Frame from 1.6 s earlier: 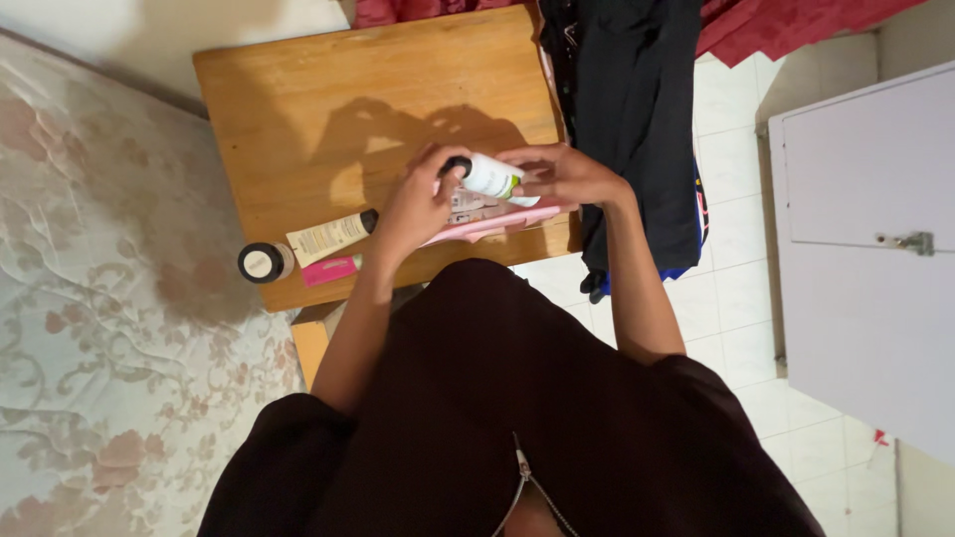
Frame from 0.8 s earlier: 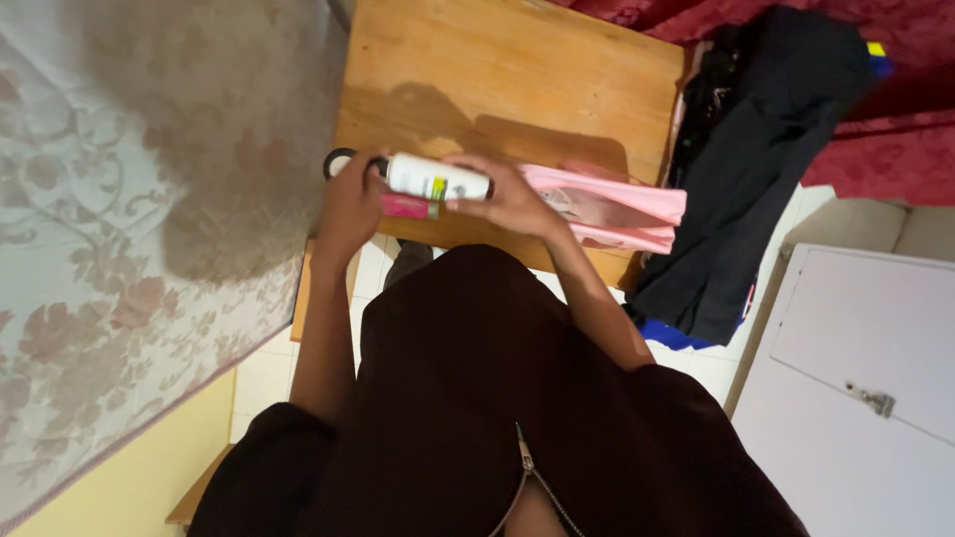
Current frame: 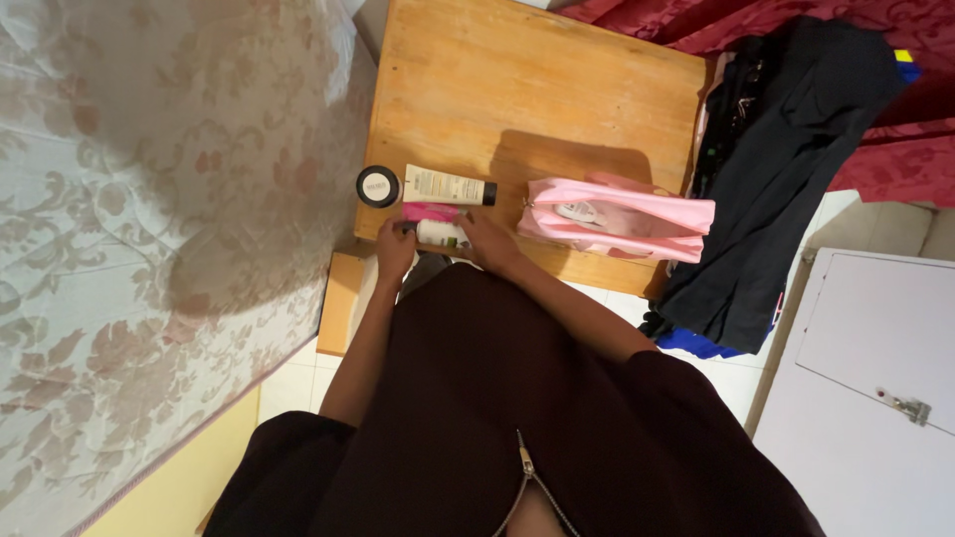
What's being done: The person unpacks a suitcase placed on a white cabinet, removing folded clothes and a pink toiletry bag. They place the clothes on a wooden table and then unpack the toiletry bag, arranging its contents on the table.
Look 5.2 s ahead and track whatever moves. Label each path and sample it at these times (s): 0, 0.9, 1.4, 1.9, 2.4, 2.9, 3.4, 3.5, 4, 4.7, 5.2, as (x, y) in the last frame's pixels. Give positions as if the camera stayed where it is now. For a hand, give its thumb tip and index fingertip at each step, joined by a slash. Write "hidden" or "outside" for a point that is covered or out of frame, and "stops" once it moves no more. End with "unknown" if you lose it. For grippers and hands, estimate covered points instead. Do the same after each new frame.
white bottle with black cap: (436, 234) (441, 227) (445, 213) stops
small white tube: (579, 213) (579, 213) (590, 213) (601, 213) (590, 218) (591, 218) (626, 211) (633, 212) (569, 159) (445, 200) (446, 199)
left hand: (412, 230)/(407, 216) (428, 233)/(409, 211) (629, 225)/(635, 226) (598, 201)/(620, 183) (617, 196)/(616, 194) (606, 203)/(611, 189) (620, 215)/(629, 202) (628, 218)/(632, 200) (574, 166)/(567, 140) (427, 213)/(418, 200) (428, 208)/(413, 187)
right hand: (459, 253)/(456, 223) (473, 243)/(473, 214) (656, 229)/(656, 227) (635, 223)/(639, 205) (601, 227)/(601, 205) (608, 221)/(605, 197) (660, 220)/(652, 202) (674, 224)/(666, 204) (619, 181)/(609, 158) (457, 216)/(459, 200) (452, 207)/(454, 195)

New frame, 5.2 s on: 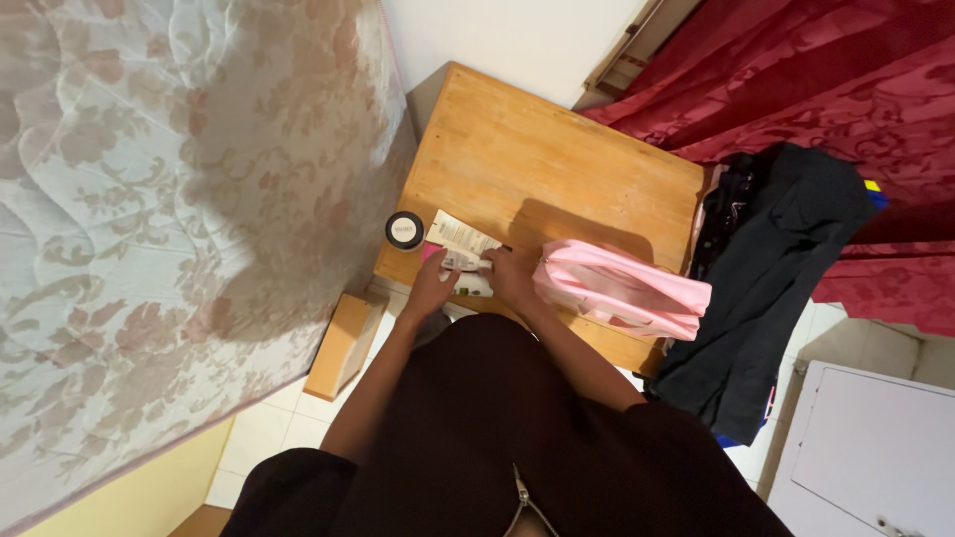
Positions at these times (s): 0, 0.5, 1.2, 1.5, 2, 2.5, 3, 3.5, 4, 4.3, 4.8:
small white tube: (466, 261) (461, 253) (456, 232) stops
white bottle with gold cap: hidden hidden hidden hidden hidden hidden (626, 289) (679, 279) (653, 217) (540, 184) (464, 162)
pink toiletry bag: (621, 289) (621, 289) (621, 289) (614, 285) (610, 281) (596, 277) (598, 283) (608, 268) stops
left hand: (457, 267)/(445, 246) (453, 279)/(457, 286) (471, 290)/(466, 305) (570, 281)/(561, 297) (644, 287)/(645, 293) (626, 277)/(620, 275) (647, 280)/(652, 283) (665, 289)/(682, 270) (640, 219)/(640, 197) (526, 181)/(517, 155) (455, 160)/(453, 150)
right hand: (479, 269)/(482, 259) (479, 265)/(483, 255) (507, 260)/(505, 248) (628, 267)/(621, 261) (673, 290)/(673, 279) (643, 302)/(651, 267) (639, 291)/(643, 269) (685, 290)/(683, 269) (692, 238)/(686, 213) (575, 205)/(571, 179) (492, 181)/(487, 163)

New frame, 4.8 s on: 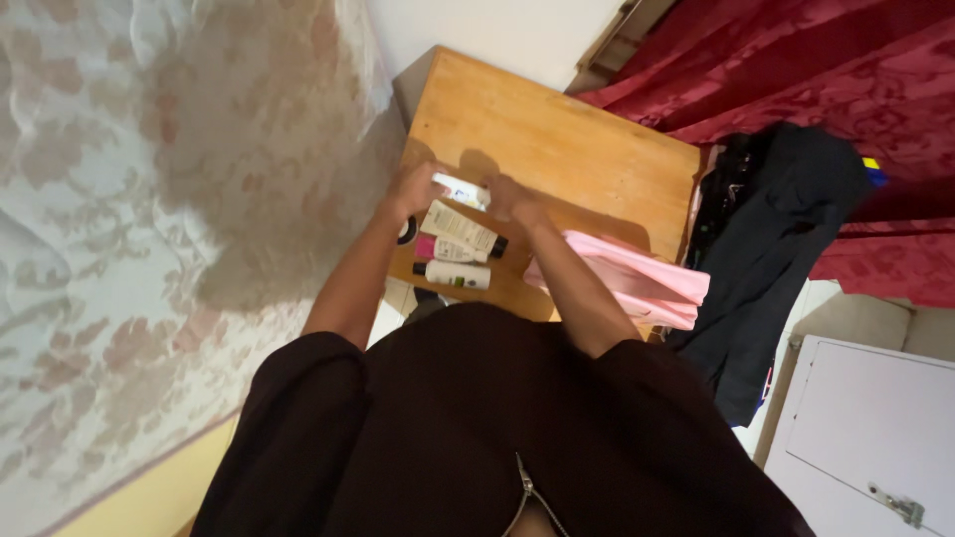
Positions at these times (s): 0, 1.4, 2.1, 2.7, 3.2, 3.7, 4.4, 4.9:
pink toiletry bag: (621, 280) (621, 280) (595, 275) (596, 272) (603, 225) (536, 78) (498, 55) (503, 57)
left hand: (448, 190)/(445, 179) (574, 235)/(572, 206) (585, 238)/(575, 215) (581, 231)/(570, 217) (575, 180)/(570, 171) (496, 4)/outside outside outside
right hand: (488, 207)/(482, 187) (694, 248)/(706, 230) (693, 299)/(703, 284) (698, 292)/(706, 276) (709, 247)/(720, 228) (623, 91)/(640, 71) (572, 41)/(587, 34) (596, 40)/(602, 38)

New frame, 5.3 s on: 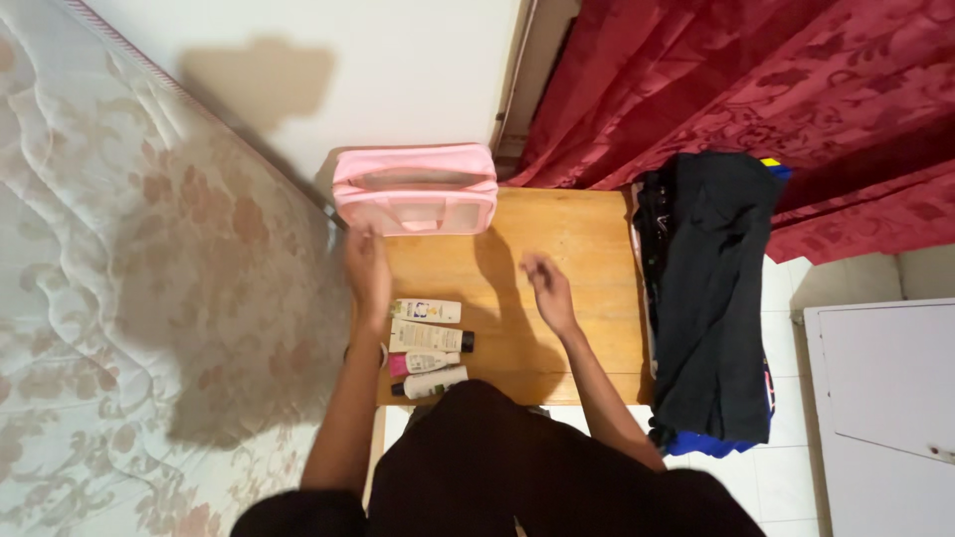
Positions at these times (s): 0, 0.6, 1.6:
left hand: (375, 235)/(373, 225) (529, 394)/(522, 397) (536, 401)/(535, 372)
right hand: (531, 268)/(527, 260) (522, 395)/(513, 388) (596, 415)/(601, 372)

